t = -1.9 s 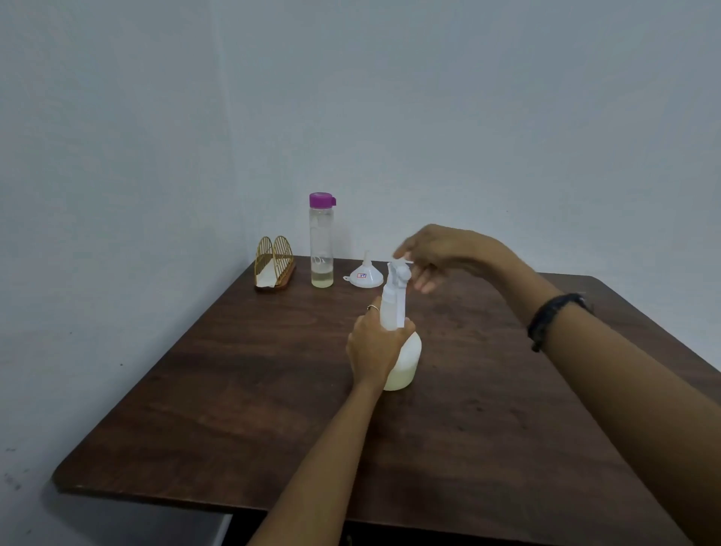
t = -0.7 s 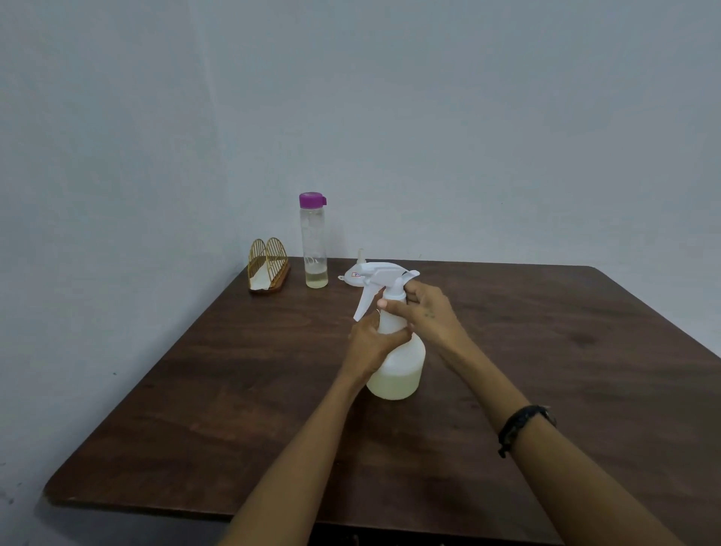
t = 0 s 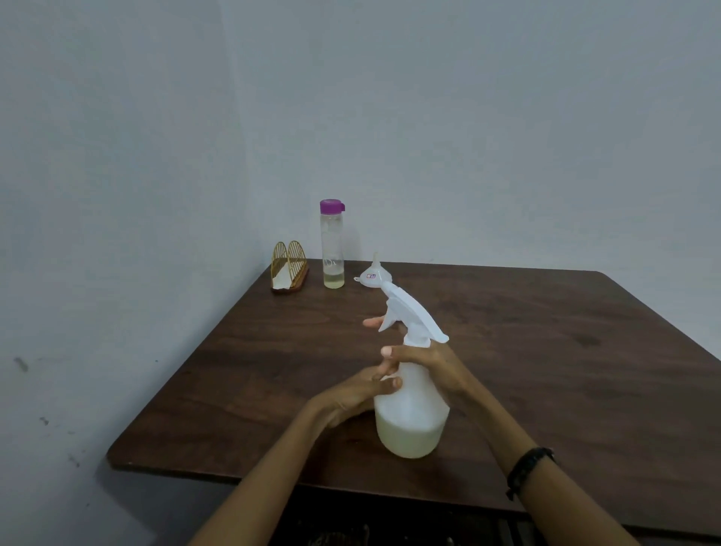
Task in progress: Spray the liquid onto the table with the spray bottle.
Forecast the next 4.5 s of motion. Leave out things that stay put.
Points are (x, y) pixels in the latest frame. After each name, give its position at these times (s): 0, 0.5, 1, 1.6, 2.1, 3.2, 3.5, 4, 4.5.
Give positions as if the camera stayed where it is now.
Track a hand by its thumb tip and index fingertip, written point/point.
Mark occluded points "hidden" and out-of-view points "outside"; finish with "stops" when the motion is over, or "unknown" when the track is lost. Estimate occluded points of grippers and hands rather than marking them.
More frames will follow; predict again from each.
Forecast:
translucent spray bottle: (412, 410) (449, 430) (448, 427) (579, 471) (605, 518) (458, 348) (456, 346) (435, 286) (432, 263)
white trigger spray nozzle: (410, 314) (376, 327) (381, 323) (502, 341) (505, 372) (460, 265) (462, 257) (435, 227) (431, 217)
left hand: (416, 381)/(421, 371) (328, 367)/(292, 347) (327, 368)/(294, 346) (463, 407)/(426, 368) (452, 412)/(400, 371) (457, 397)/(427, 323) (467, 378)/(452, 317) (450, 299)/(419, 269) (446, 270)/(416, 250)
right hand: (381, 351)/(367, 325) (359, 332)/(368, 362) (366, 328)/(372, 352) (479, 342)/(489, 375) (481, 371)/(485, 410) (441, 272)/(424, 273) (462, 262)/(426, 268) (422, 284)/(439, 267) (425, 261)/(434, 250)

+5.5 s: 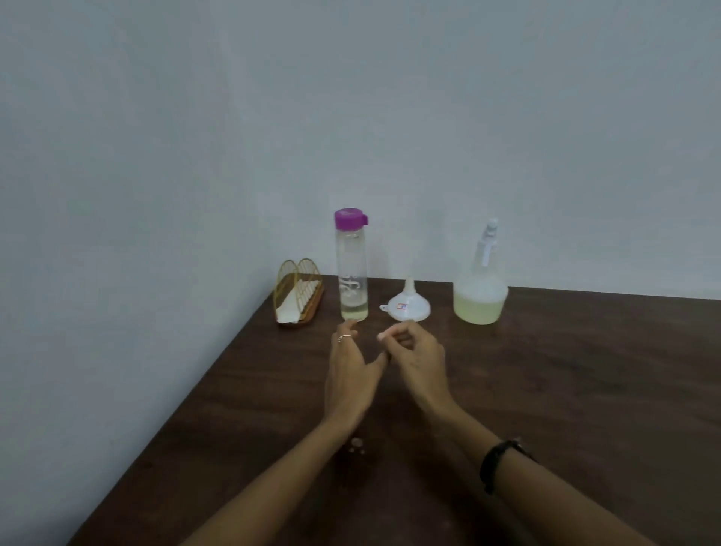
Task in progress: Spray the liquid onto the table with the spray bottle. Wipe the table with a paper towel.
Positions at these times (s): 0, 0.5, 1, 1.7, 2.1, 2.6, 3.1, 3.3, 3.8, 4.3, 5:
white paper towel: (290, 306) (290, 306) (291, 299) (292, 297) (289, 298) (290, 304) (290, 299) (290, 296) (287, 299) (326, 305) (354, 520)
left hand: (387, 347)/(354, 312) (304, 345)/(269, 320) (294, 330)/(277, 312) (297, 331)/(279, 312) (309, 331)/(279, 313) (308, 332)/(278, 313) (296, 329)/(281, 316) (290, 327)/(280, 314) (301, 329)/(283, 317) (304, 347)/(275, 325) (261, 516)/(235, 455)
right hand: (382, 335)/(380, 336) (291, 316)/(292, 317) (283, 315)/(290, 311) (284, 307)/(291, 309) (294, 276)/(296, 279) (294, 303)/(295, 307) (282, 313)/(287, 306) (283, 311)/(285, 307) (286, 300)/(290, 302) (338, 289)/(335, 289) (311, 525)/(346, 489)

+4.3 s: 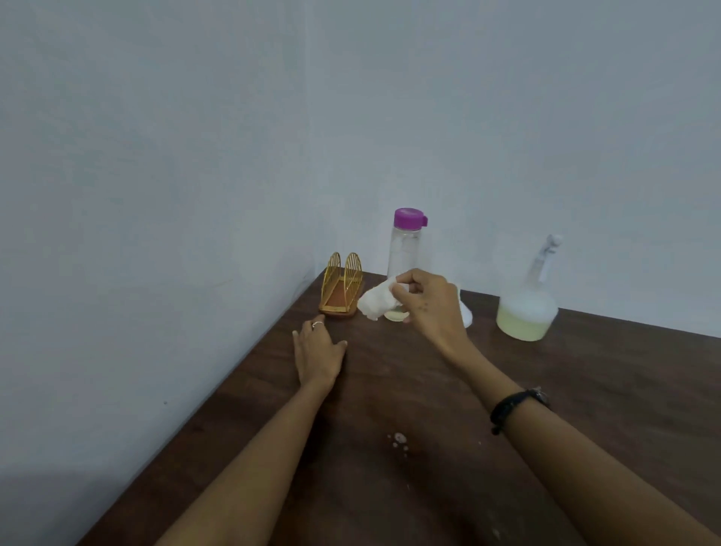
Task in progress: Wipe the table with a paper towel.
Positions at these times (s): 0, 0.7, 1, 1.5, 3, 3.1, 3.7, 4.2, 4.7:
white paper towel: (379, 299) (405, 523) (390, 490) (336, 407) (225, 410) (206, 427) (265, 415) (308, 405) (384, 377)
left hand: (346, 338)/(319, 313) (310, 494)/(286, 431) (302, 515)/(286, 441) (288, 482)/(255, 438) (279, 495)/(239, 427) (267, 494)/(231, 424) unknown
right hand: (395, 285)/(391, 284) (369, 507)/(396, 480) (374, 448)/(419, 415) (330, 385)/(372, 365) (219, 423)/(229, 381) (258, 443)/(261, 416) unknown

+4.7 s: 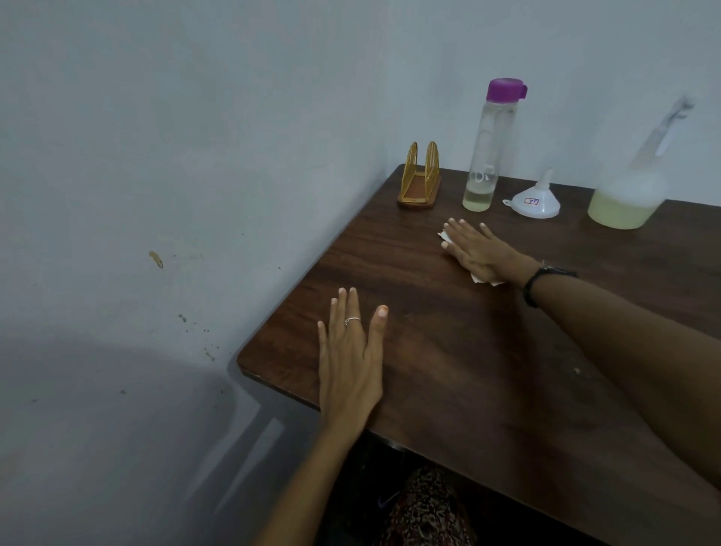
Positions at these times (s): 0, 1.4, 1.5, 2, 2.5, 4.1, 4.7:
white paper towel: (464, 259) (505, 361) (485, 327) (505, 264) (555, 299) (568, 335) (591, 292)
left hand: (381, 316)/(351, 285) (542, 357)/(487, 294) (554, 371)/(488, 299) (568, 396)/(493, 320) (574, 398)/(495, 324) (673, 458)/(569, 354) (668, 450)/(570, 355)
right hand: (448, 246)/(447, 224) (485, 319)/(473, 296) (479, 319)/(472, 300) (490, 250)/(482, 230) (543, 280)/(535, 254) (550, 314)/(533, 285) (595, 267)/(612, 253)

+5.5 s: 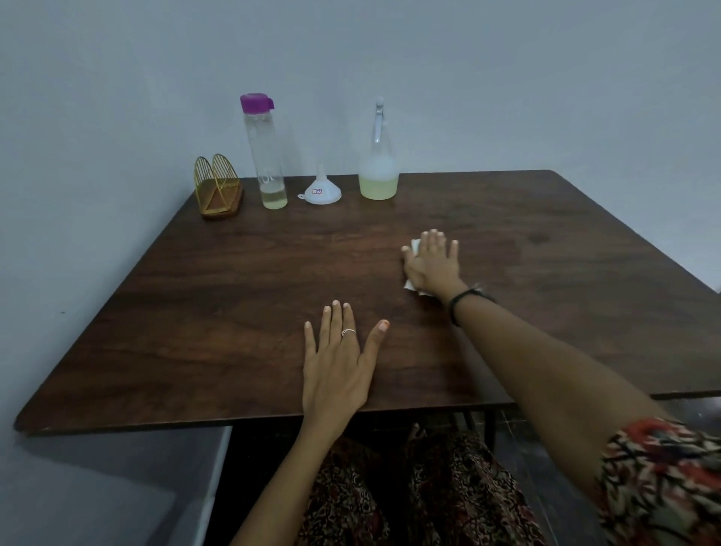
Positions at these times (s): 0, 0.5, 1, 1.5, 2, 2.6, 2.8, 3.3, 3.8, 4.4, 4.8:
white paper towel: (416, 268) (373, 311) (523, 326) (357, 364) (575, 361) (460, 304) (493, 289) (493, 274) (470, 244) (611, 276) (510, 321)
left hand: (386, 327)/(344, 296) (377, 326)/(339, 295) (384, 336)/(344, 302) (356, 321)/(328, 284) (495, 339)/(467, 300) (499, 343)/(462, 311) (504, 344)/(464, 300) (531, 317)/(486, 288) (512, 324)/(476, 308) (516, 321)/(476, 306) (508, 310)/(500, 283)
right hand: (407, 249)/(428, 234) (362, 292)/(376, 265) (514, 304)/(539, 287) (352, 359)/(370, 307) (566, 333)/(584, 307) (450, 284)/(456, 260) (485, 269)/(491, 249) (484, 255)/(493, 237) (462, 228)/(471, 213) (599, 255)/(624, 247) (500, 301)/(511, 274)

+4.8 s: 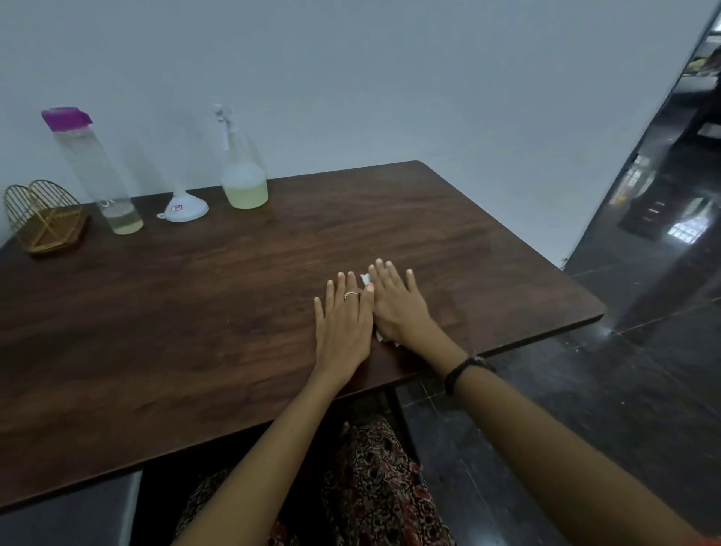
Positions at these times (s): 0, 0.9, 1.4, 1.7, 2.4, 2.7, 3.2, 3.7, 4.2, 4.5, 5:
white paper towel: (376, 310) (359, 385) (529, 319) (473, 303) (425, 218) (467, 225) (528, 276) (543, 335) (455, 374) (406, 419) (388, 304)
left hand: (362, 301)/(358, 276) (363, 275)/(364, 285) (436, 293)/(422, 270) (437, 294)/(417, 269) (429, 305)/(409, 287) (429, 307)/(408, 292) (433, 303)/(412, 272) (434, 307)/(421, 277) (406, 357)/(393, 324) (378, 407)/(372, 367) (310, 287)/(340, 272)
right hand: (363, 292)/(374, 265) (345, 332)/(359, 296) (520, 291)/(535, 274) (462, 276)/(472, 254) (419, 203)/(436, 196) (462, 207)/(489, 204) (518, 253)/(557, 253) (548, 301)/(585, 293) (464, 343)/(458, 319) (426, 379)/(392, 368) (399, 282)/(373, 275)

